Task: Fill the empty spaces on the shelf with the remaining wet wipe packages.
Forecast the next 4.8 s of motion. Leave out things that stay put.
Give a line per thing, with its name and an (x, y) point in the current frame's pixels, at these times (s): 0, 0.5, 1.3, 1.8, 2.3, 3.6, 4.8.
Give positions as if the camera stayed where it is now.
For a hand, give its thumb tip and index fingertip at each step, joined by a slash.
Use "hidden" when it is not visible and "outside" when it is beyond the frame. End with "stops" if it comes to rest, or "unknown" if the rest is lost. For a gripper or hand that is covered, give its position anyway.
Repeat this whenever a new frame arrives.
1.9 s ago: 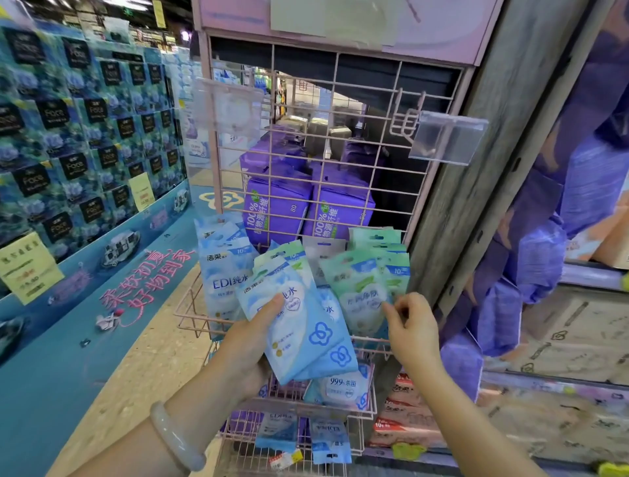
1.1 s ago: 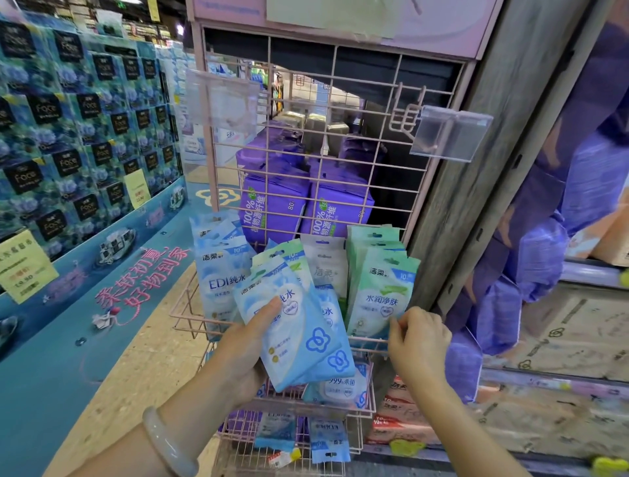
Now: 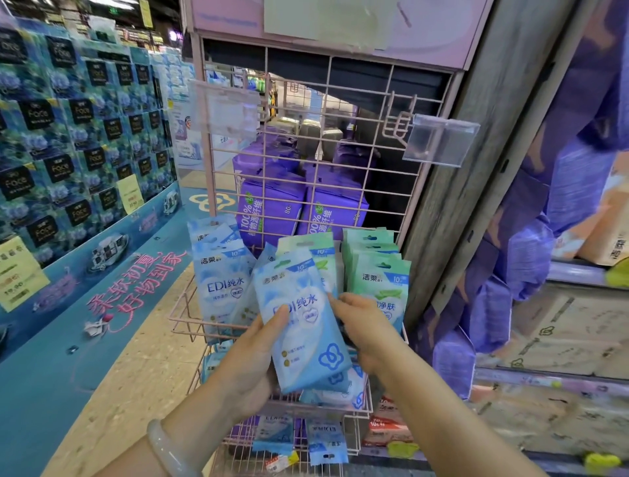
green wet wipe pack: (313, 254) (336, 272) (400, 261) (374, 303) (380, 312) stops
bunch of blue EDI wet wipe packs: (300, 322) (309, 319) (302, 331) (295, 323) (294, 319) (215, 344) (158, 291)
blue EDI wet wipe pack: (258, 275) (258, 275) (258, 275) (258, 275) (258, 275) (258, 275) (185, 263)
left hand: (288, 311)/(305, 302) (297, 308)/(299, 306) (292, 316)/(297, 313) (285, 307)/(285, 305) (286, 303)/(284, 303) (211, 337)/(217, 322) (151, 281)/(168, 275)
right hand: (319, 292)/(321, 309) (341, 295)/(343, 306) (408, 267)/(410, 261) (382, 300)/(380, 290) (374, 302)/(401, 245) (231, 326)/(221, 329) (214, 285)/(235, 265)

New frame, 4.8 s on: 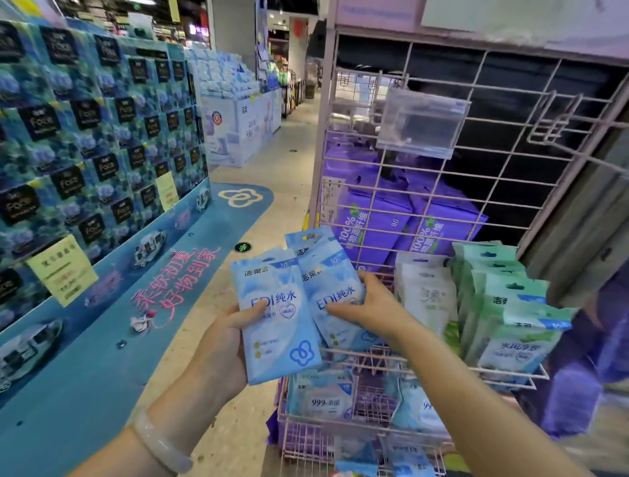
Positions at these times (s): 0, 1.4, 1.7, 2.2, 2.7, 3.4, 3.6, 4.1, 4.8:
bunch of blue EDI wet wipe packs: (276, 316) (291, 303) (298, 302) (308, 280) (290, 297) (315, 276) (325, 274) (316, 273) (303, 283)
blue EDI wet wipe pack: (335, 295) (363, 291) (362, 303) (370, 291) (345, 298) (349, 314) (357, 307) (350, 306) (339, 295)
left hand: (271, 305)/(283, 297) (284, 293)/(286, 277) (292, 297)/(294, 279) (295, 276)/(303, 259) (281, 290)/(294, 276) (307, 269)/(317, 255) (314, 270)/(324, 255) (317, 266)/(325, 258) (298, 281)/(309, 269)
right hand: (326, 307)/(338, 282) (348, 301)/(351, 275) (336, 320)/(339, 280) (347, 304)/(357, 271) (332, 274)/(338, 268) (341, 248)/(336, 253) (364, 247)/(338, 253) (352, 251)/(358, 260) (334, 241)/(347, 242)

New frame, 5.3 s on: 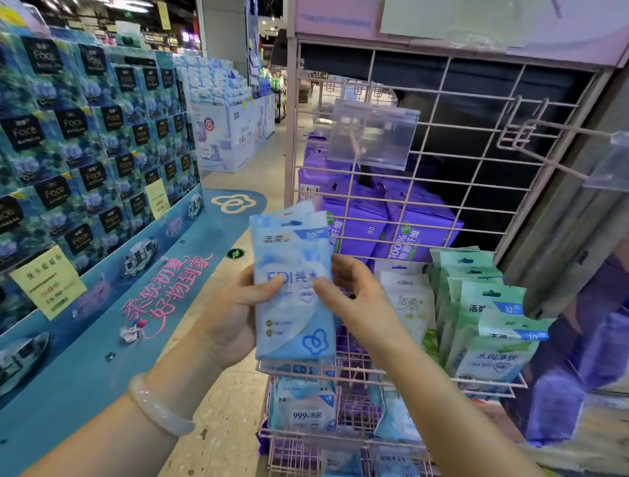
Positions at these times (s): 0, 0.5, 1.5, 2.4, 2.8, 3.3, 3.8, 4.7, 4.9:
bunch of blue EDI wet wipe packs: (293, 285) (366, 283) (352, 300) (349, 315) (348, 326) stops
blue EDI wet wipe pack: (307, 308) (301, 308) (273, 308) stops
left hand: (288, 283)/(302, 262) (316, 275)/(272, 244) (315, 300)/(262, 252) (294, 257)/(262, 231) (313, 309)/(280, 252) (383, 379)/(383, 351) outside outside outside
right hand: (310, 286)/(319, 259) (356, 291)/(373, 269) (346, 273)/(355, 262) (328, 298)/(344, 275) (355, 323)/(361, 312) (376, 365)/(370, 355) outside (399, 476)/outside outside

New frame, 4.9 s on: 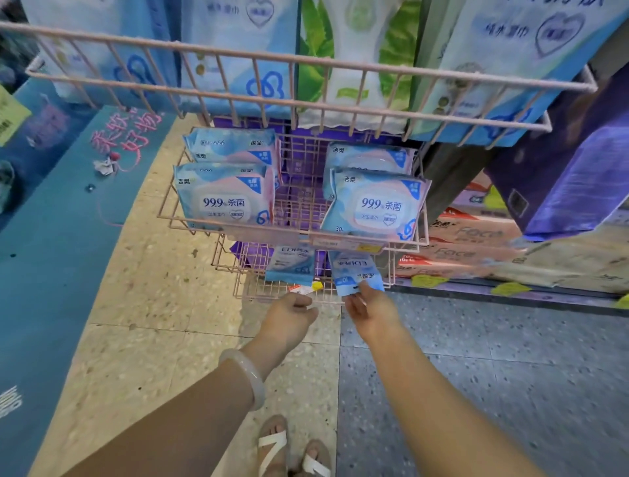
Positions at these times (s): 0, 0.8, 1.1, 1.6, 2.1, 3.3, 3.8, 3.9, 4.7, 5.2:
bunch of blue EDI wet wipe packs: (239, 39) (239, 39) (239, 39) (239, 39) (239, 39) (239, 39) (239, 39) (239, 39) outside hidden
blue EDI wet wipe pack: (355, 272) (331, 364) (272, 344) (226, 328) (218, 340) (191, 249) hidden hidden hidden hidden
blue EDI wet wipe pack: (291, 264) (291, 264) (291, 264) (287, 264) (297, 314) (242, 248) outside outside outside outside
left hand: (316, 306)/(310, 298) (335, 338)/(328, 337) (275, 327)/(281, 330) (226, 318)/(231, 323) (220, 325)/(221, 334) (261, 235)/(246, 191) outside outside outside outside
right hand: (357, 282)/(356, 280) (368, 319)/(359, 320) (314, 285)/(306, 294) (298, 263)/(293, 277) (320, 333)/(332, 338) (234, 270)/(261, 213) outside outside outside outside

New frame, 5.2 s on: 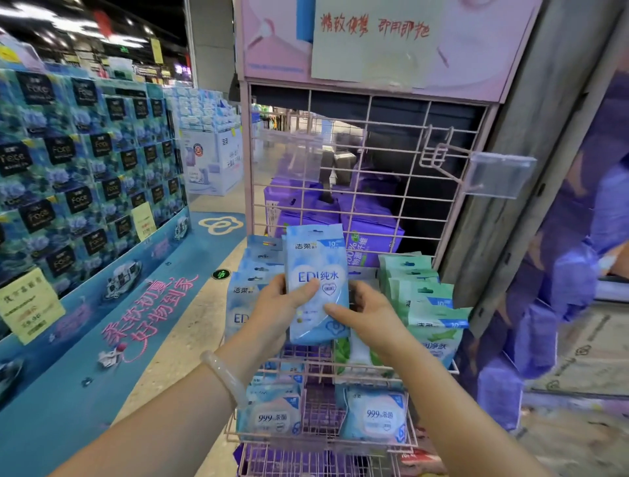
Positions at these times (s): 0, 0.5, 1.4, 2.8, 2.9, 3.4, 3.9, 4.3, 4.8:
green wet wipe pack: (435, 338) (435, 338) (435, 338) (435, 338) (435, 338) (435, 338) (435, 338) (426, 339) (418, 338)
blue EDI wet wipe pack: (246, 303) (246, 303) (246, 303) (255, 321) stops
blue EDI wet wipe pack: (317, 284) (309, 317) (309, 316) (311, 320) (310, 321) (309, 325) stops
blue EDI wet wipe pack: (316, 281) (311, 310) (311, 309) (313, 313) (313, 314) hidden hidden hidden hidden
left hand: (316, 283)/(312, 278) (282, 318)/(233, 273) (318, 305)/(288, 241) (270, 296)/(226, 268) (263, 301)/(242, 279) (273, 296)/(247, 250) (357, 323)/(343, 279) (421, 322)/(391, 296) (411, 306)/(382, 296)
right hand: (323, 301)/(328, 286) (315, 341)/(326, 320) (312, 316)/(317, 301) (313, 281)/(326, 274) (312, 280)/(321, 278) (309, 291)/(317, 279) (390, 311)/(399, 298) (436, 324)/(438, 319) (426, 311)/(432, 311)

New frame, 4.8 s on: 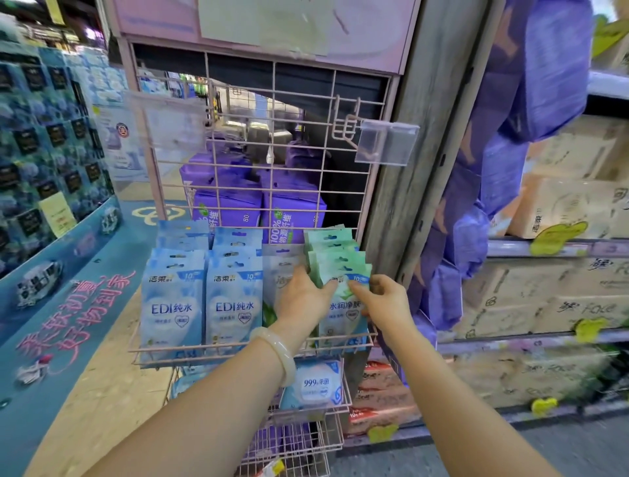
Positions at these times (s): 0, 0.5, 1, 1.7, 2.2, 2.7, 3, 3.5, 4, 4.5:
blue and pink 99.9% wipe pack: (313, 384) (313, 384) (313, 384) (313, 384) (313, 384) (315, 379) (310, 381) (300, 387) (313, 388) (313, 388)
left hand: (335, 277)/(310, 271) (224, 279)/(194, 244) (217, 300)/(186, 262) (192, 331)/(167, 295) (198, 418)/(174, 385) (308, 398)/(290, 358) (307, 403)/(293, 366) (250, 390)/(244, 369) (219, 383)/(197, 358) (220, 396)/(206, 365)
right hand: (349, 281)/(356, 280) (341, 286)/(361, 257) (309, 289)/(323, 251) (264, 350)/(259, 319) (248, 415)/(257, 388) (318, 392)/(335, 361) (319, 388)/(328, 359) (299, 380)/(312, 359) (209, 404)/(231, 367) (214, 384)/(233, 376)

